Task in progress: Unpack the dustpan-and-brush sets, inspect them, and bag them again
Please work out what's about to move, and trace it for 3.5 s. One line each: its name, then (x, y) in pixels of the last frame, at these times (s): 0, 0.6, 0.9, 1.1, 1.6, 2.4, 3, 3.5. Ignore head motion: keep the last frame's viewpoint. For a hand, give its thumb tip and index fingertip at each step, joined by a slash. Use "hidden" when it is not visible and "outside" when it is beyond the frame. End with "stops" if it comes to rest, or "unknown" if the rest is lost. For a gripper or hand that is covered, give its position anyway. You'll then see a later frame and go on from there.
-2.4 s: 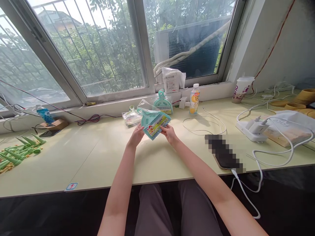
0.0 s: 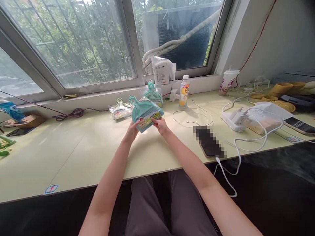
teal dustpan-and-brush set: (146, 113) (140, 120) (140, 120) (142, 121) (142, 123) (146, 119) (147, 114) (144, 114)
clear plastic bag: (146, 112) (139, 119) (139, 119) (142, 121) (142, 123) (146, 119) (147, 114) (144, 114)
left hand: (141, 119)/(143, 116) (135, 124)/(133, 120) (135, 124)/(136, 121) (137, 125)/(138, 123) (138, 125)/(139, 122) (143, 128)/(140, 119) (138, 120)/(141, 122) (134, 118)/(135, 118)
right hand: (151, 117)/(154, 115) (156, 117)/(156, 116) (151, 124)/(150, 119) (152, 120)/(152, 121) (153, 120)/(152, 121) unknown

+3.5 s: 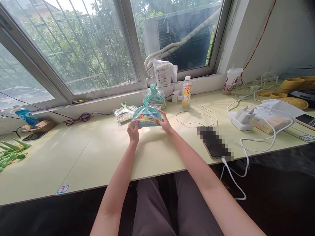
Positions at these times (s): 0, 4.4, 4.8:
teal dustpan-and-brush set: (148, 116) (124, 110) (124, 110)
left hand: (138, 120)/(139, 121) (128, 115)/(130, 111) (136, 128)/(140, 129)
right hand: (155, 119)/(156, 113) (168, 130)/(168, 123) (162, 107)/(167, 103)

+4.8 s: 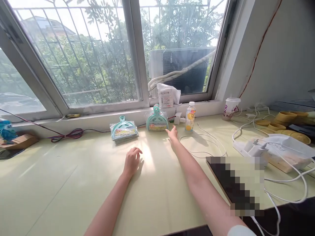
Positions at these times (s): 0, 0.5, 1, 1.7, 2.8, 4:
teal dustpan: (157, 119) (155, 122) (152, 151) (154, 143) (166, 139) (166, 155)
small teal brush: hidden (155, 126) (154, 155) (156, 146) (169, 141) (161, 161)
colorful paper label: (157, 127) (154, 130) (157, 158) (160, 148) (172, 141) (206, 145)
clear plastic bag: (157, 121) (155, 123) (153, 153) (153, 145) (117, 151) (106, 167)
left hand: (138, 154)/(143, 156) (135, 151)/(138, 152) (148, 148)/(149, 146) (147, 150)/(150, 147) (113, 153)/(104, 149) (156, 149)/(159, 148)
right hand: (167, 130)/(171, 126) (164, 130)/(164, 129) (164, 144)/(163, 143) (162, 146)/(164, 144) (172, 141)/(175, 138) (163, 146)/(162, 148)

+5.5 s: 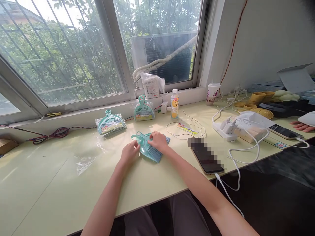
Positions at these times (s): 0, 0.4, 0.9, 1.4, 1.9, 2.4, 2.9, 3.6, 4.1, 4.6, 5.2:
teal dustpan: (150, 146) (154, 146) (153, 146) (150, 147) (144, 139) (140, 139) (139, 139) (139, 136) (136, 133) (139, 132) (146, 131)
small teal brush: (152, 149) (156, 149) (155, 149) (152, 152) (145, 144) (142, 143) (141, 143) (141, 140) (139, 137) (142, 135) (148, 133)
colorful paper label: (187, 128) (187, 128) (187, 128) (187, 128) (187, 128) (184, 131) (179, 129) (146, 135) (141, 137) (146, 134) (151, 131)
clear plastic bag: (90, 160) (90, 160) (90, 160) (90, 160) (90, 160) (90, 160) (90, 160) (90, 160) (90, 160) (90, 160) (117, 137)
left hand: (139, 145)/(137, 149) (137, 145)/(141, 141) (135, 148)/(142, 147) (137, 141)/(137, 135) (140, 140)/(139, 137) (136, 139)/(135, 138) (136, 139)/(135, 138) (137, 138)/(137, 134) (136, 140)/(135, 134) (124, 136)/(122, 134) (129, 144)/(132, 135)
right hand: (149, 140)/(151, 139) (146, 145)/(148, 143) (145, 146)/(146, 145) (144, 143)/(146, 141) (166, 125)/(164, 122) (174, 129)/(173, 129) (177, 130)/(173, 126) (137, 143)/(133, 135) (144, 135)/(147, 125) (146, 135)/(148, 133) (152, 133)/(153, 132)

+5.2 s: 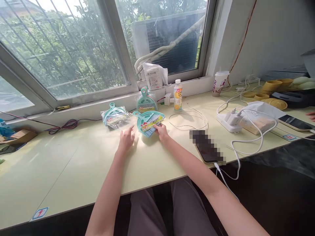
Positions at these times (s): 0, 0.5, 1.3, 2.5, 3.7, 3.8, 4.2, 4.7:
teal dustpan: (148, 122) (142, 129) (141, 132) (139, 123) (139, 123) (139, 122) (137, 123) (142, 117)
small teal brush: (150, 125) (146, 130) (145, 132) (143, 126) (142, 126) (143, 125) (141, 126) (145, 122)
colorful paper label: (153, 123) (148, 129) (146, 131) (145, 125) (143, 127) (144, 126) (142, 127) (146, 124)
clear plastic bag: (120, 128) (116, 128) (112, 128) (123, 114) (130, 112) (133, 111) (130, 111) (134, 111)
left hand: (132, 135)/(134, 126) (121, 138)/(126, 131) (117, 133)/(119, 131) (126, 126)/(125, 121) (126, 124)/(130, 119) (131, 125)/(135, 121) (130, 125)/(136, 121) (136, 126)/(138, 120)
right hand: (153, 125)/(155, 123) (150, 129)/(150, 127) (149, 132)/(149, 130) (146, 127)/(148, 124) (145, 128)/(147, 125) (145, 128)/(147, 125) (145, 129)/(147, 125) (147, 125)/(150, 123)

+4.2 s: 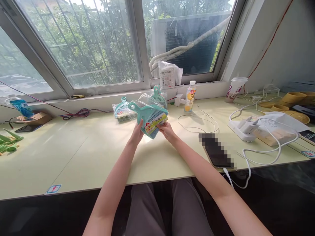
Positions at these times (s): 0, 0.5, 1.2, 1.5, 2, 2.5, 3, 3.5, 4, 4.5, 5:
teal dustpan: (149, 118) (154, 113) (155, 113) (158, 113) (159, 113) (158, 113) (158, 112) (159, 111) (159, 111) (156, 114) (158, 112)
small teal brush: (153, 121) (157, 118) (158, 118) (161, 118) (161, 118) (161, 118) (161, 117) (161, 116) (162, 116) (158, 119) (160, 117)
colorful paper label: (156, 122) (160, 120) (161, 121) (163, 122) (163, 121) (163, 120) (163, 119) (162, 119) (163, 120) (159, 121) (161, 120)
clear plastic bag: (148, 105) (153, 105) (154, 105) (156, 107) (157, 108) (155, 106) (157, 105) (157, 105) (156, 105) (154, 108) (156, 107)
left hand: (142, 119)/(147, 116) (149, 121)/(150, 115) (155, 125)/(146, 115) (158, 127)/(150, 115) (158, 128)/(150, 115) (156, 126)/(145, 114) (156, 125)/(152, 118) (155, 125)/(136, 116) (153, 124)/(154, 123) (146, 126)/(148, 125) (151, 124)/(152, 120)
right hand: (156, 125)/(157, 122) (158, 122)/(160, 120) (162, 119)/(163, 118) (166, 116)/(165, 118) (170, 113)/(164, 116) (163, 118)/(166, 117) stops

